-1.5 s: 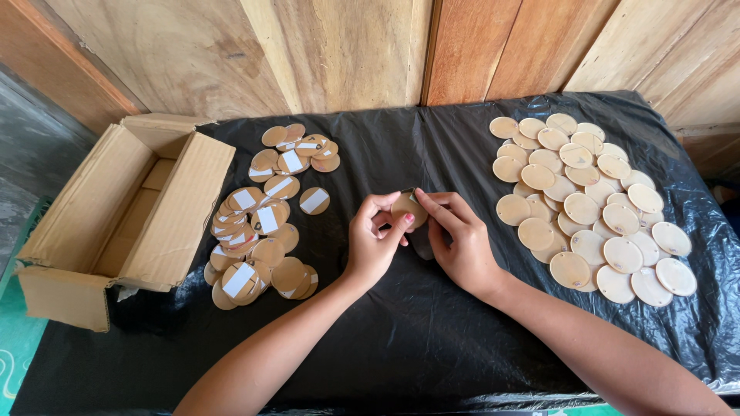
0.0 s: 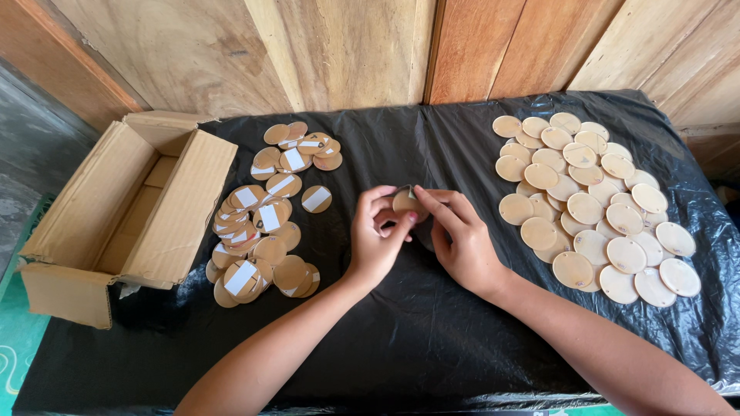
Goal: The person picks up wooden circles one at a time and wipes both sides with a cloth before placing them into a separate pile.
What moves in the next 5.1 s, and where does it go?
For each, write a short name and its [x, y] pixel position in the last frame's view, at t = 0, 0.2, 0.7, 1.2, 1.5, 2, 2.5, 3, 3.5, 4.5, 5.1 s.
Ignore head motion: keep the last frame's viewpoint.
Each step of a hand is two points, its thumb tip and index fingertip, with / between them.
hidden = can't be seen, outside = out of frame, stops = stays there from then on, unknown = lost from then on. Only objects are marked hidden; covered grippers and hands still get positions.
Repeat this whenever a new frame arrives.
round wooden disc: [409, 206] [402, 197] [395, 194] [404, 200] [407, 203] [407, 203] [407, 202] [420, 215] [393, 199] [399, 205] [396, 204]
dark gray and green sanding cloth: [422, 228] [418, 226] [408, 231] [415, 231] [418, 234] [421, 227] [419, 228] [427, 232] [410, 218] [417, 227] [418, 231]
left hand: [415, 213]/[393, 186] [401, 202]/[392, 191] [396, 200]/[391, 197] [406, 206]/[401, 201] [410, 210]/[405, 206] [405, 208]/[403, 203] [407, 209]/[404, 199] [420, 222]/[418, 211] [392, 196]/[395, 191] [399, 204]/[399, 200] [400, 200]/[397, 193]
right hand: [439, 218]/[416, 186] [435, 217]/[417, 189] [423, 225]/[413, 193] [430, 218]/[420, 189] [434, 218]/[420, 192] [437, 216]/[415, 187] [436, 219]/[416, 190] [441, 215]/[412, 197] [427, 221]/[405, 198] [434, 223]/[411, 196] [432, 218]/[411, 195]

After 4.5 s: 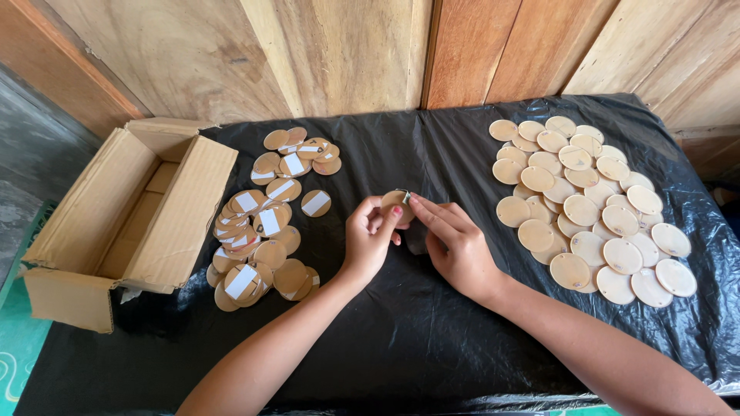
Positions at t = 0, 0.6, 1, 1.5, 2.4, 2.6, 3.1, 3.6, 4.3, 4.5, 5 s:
round wooden disc: [398, 208] [395, 208] [403, 214] [396, 206] [392, 201] [394, 203] [398, 204] [412, 216] [399, 207] [407, 214] [392, 203]
left hand: [398, 207]/[398, 203] [399, 204]/[396, 196] [409, 211]/[404, 208] [397, 202]/[391, 197] [395, 203]/[381, 196] [397, 205]/[383, 199] [398, 207]/[384, 202] [414, 219]/[402, 204] [395, 206]/[385, 195] [405, 212]/[396, 199] [389, 205]/[380, 202]

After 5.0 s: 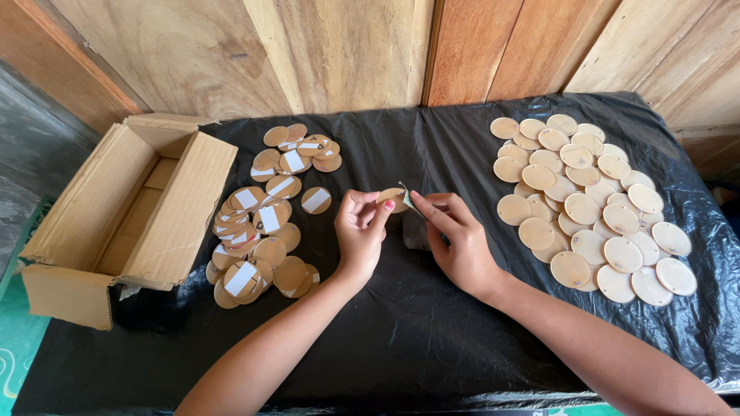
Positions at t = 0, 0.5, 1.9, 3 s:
round wooden disc: [393, 200] [398, 204] [409, 223] [527, 185]
dark gray and green sanding cloth: [415, 225] [422, 216] [405, 204] [414, 223]
left hand: [390, 202]/[381, 199] [400, 206]/[389, 209] [411, 216]/[387, 200] [525, 179]/[536, 174]
right hand: [432, 219]/[412, 194] [444, 216]/[413, 193] [432, 222]/[400, 199] [416, 251]/[416, 260]

